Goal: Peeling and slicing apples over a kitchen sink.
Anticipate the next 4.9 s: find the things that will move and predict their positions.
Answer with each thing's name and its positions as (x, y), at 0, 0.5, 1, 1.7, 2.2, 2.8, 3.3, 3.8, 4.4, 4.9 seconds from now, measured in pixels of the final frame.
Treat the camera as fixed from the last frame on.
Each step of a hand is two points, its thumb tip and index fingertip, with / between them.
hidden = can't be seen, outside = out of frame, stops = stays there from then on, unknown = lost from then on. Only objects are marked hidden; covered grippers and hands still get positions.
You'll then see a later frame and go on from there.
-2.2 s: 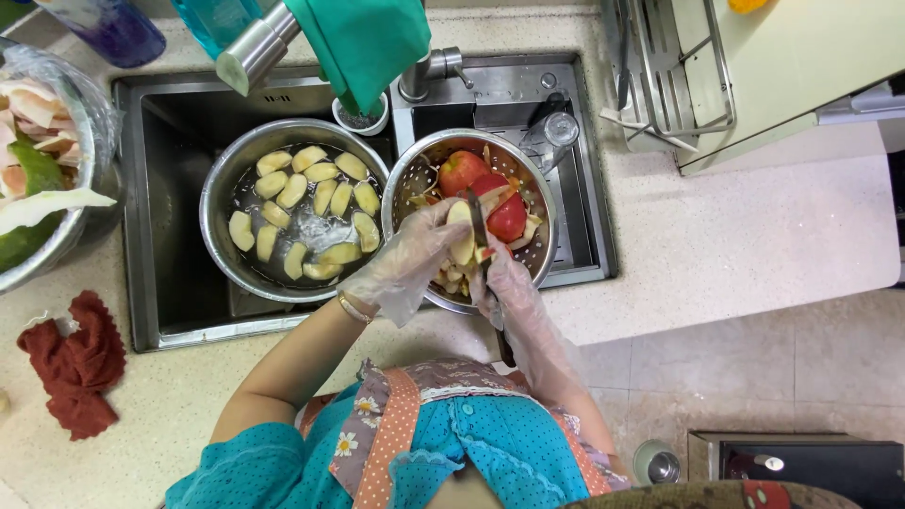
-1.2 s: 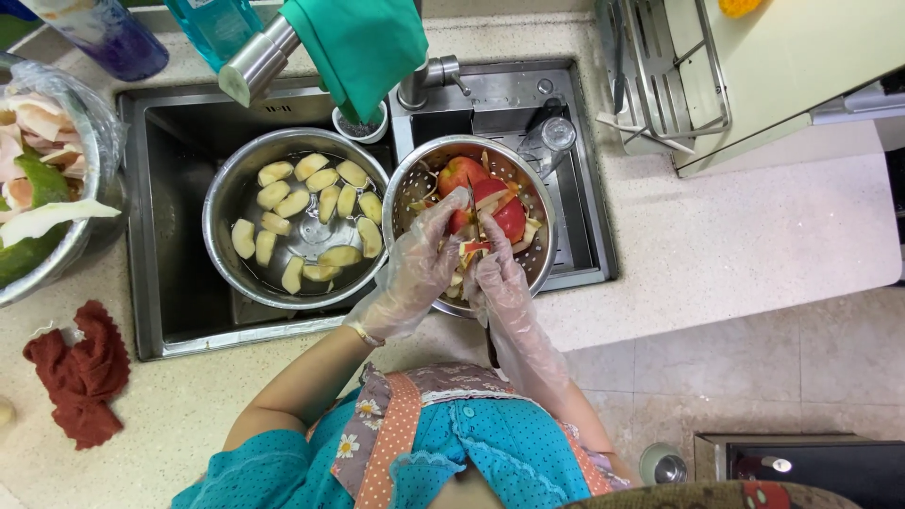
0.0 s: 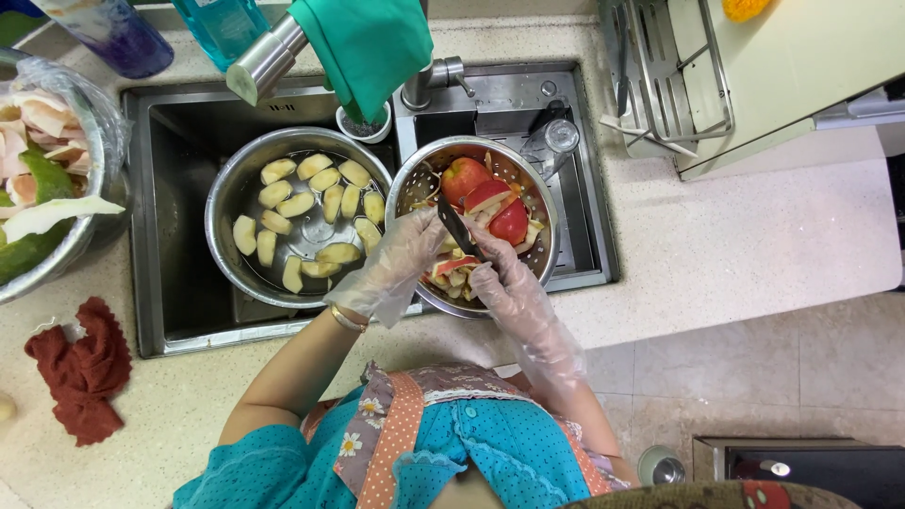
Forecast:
dark-bladed knife: (477, 256) (464, 273) (465, 275) (475, 259) (482, 256) (487, 273) (461, 278) (464, 271) (475, 250) (513, 267)
apple wedge: (443, 236) (446, 230) (448, 237) (448, 237) (451, 247) (433, 234) (441, 229) (447, 232) (446, 250) (402, 244)
left hand: (452, 218)/(461, 234) (433, 195)/(457, 204) (461, 235)/(457, 212) (455, 244)/(463, 228) (449, 221)/(459, 225) (442, 237)/(459, 203) (432, 195)/(459, 206) (440, 210)/(450, 200) (450, 225)/(464, 221) (412, 191)/(405, 168)
right hand: (475, 270)/(471, 228) (452, 287)/(463, 245) (454, 284)/(467, 236) (459, 266)/(475, 224) (485, 270)/(470, 235) (500, 246)/(474, 259) (438, 293)/(461, 232) (451, 279)/(467, 234) (469, 256)/(470, 223) (519, 252)/(515, 224)

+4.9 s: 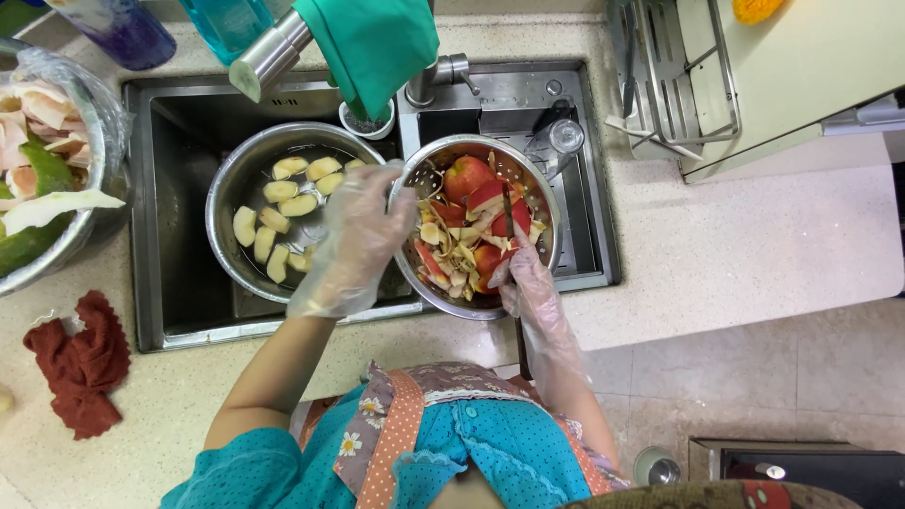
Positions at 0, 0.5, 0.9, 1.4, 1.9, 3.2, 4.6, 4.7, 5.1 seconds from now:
dark-bladed knife: (513, 269) (539, 265) (471, 273) (486, 280) (492, 264) (477, 268) (476, 265) (481, 259) (491, 255)
apple wedge: (392, 251) (331, 252) stops
apple wedge: (486, 198) (496, 194) (459, 223) (460, 221) (467, 223) (454, 228) (458, 233) (458, 236) (464, 246)
left hand: (413, 192)/(406, 169) (498, 195)/(494, 186) (457, 195)/(483, 212) (446, 209)/(455, 188) (472, 228)/(460, 185) (443, 202)/(461, 208) (463, 237)/(470, 222) (463, 231)/(470, 227) (457, 223)/(472, 228)
right hand: (520, 253)/(516, 225) (552, 253)/(543, 226) (467, 285)/(474, 232) (488, 269)/(485, 225) (505, 237)/(481, 225) (468, 282)/(477, 239) (463, 276)/(482, 229) (469, 272)/(487, 231) (489, 272)/(487, 231)

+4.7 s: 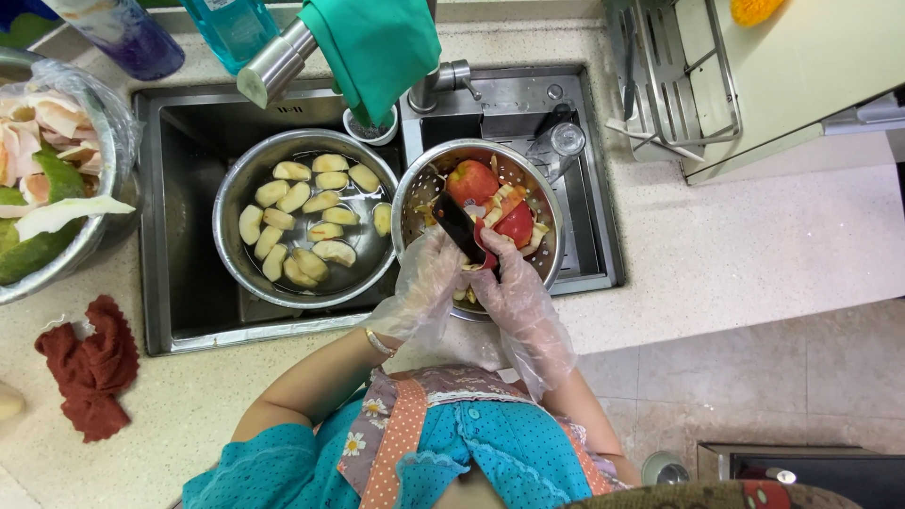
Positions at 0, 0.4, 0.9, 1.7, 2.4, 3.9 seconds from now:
dark-bladed knife: (482, 259) (492, 255) (503, 274) (486, 264) (474, 278) (486, 274)
apple wedge: (460, 236) (465, 246) (462, 261) (451, 252) (454, 230) (448, 263)
left hand: (464, 231)/(471, 228) (459, 223)/(474, 229) (457, 241)/(472, 229) (442, 208)/(471, 226) (438, 204)/(466, 206) (432, 229)/(447, 244)
right hand: (470, 272)/(488, 231) (490, 272)/(489, 231) (517, 247)/(492, 280) (500, 248)/(480, 270) (450, 286)/(473, 237) (465, 257)/(465, 234)

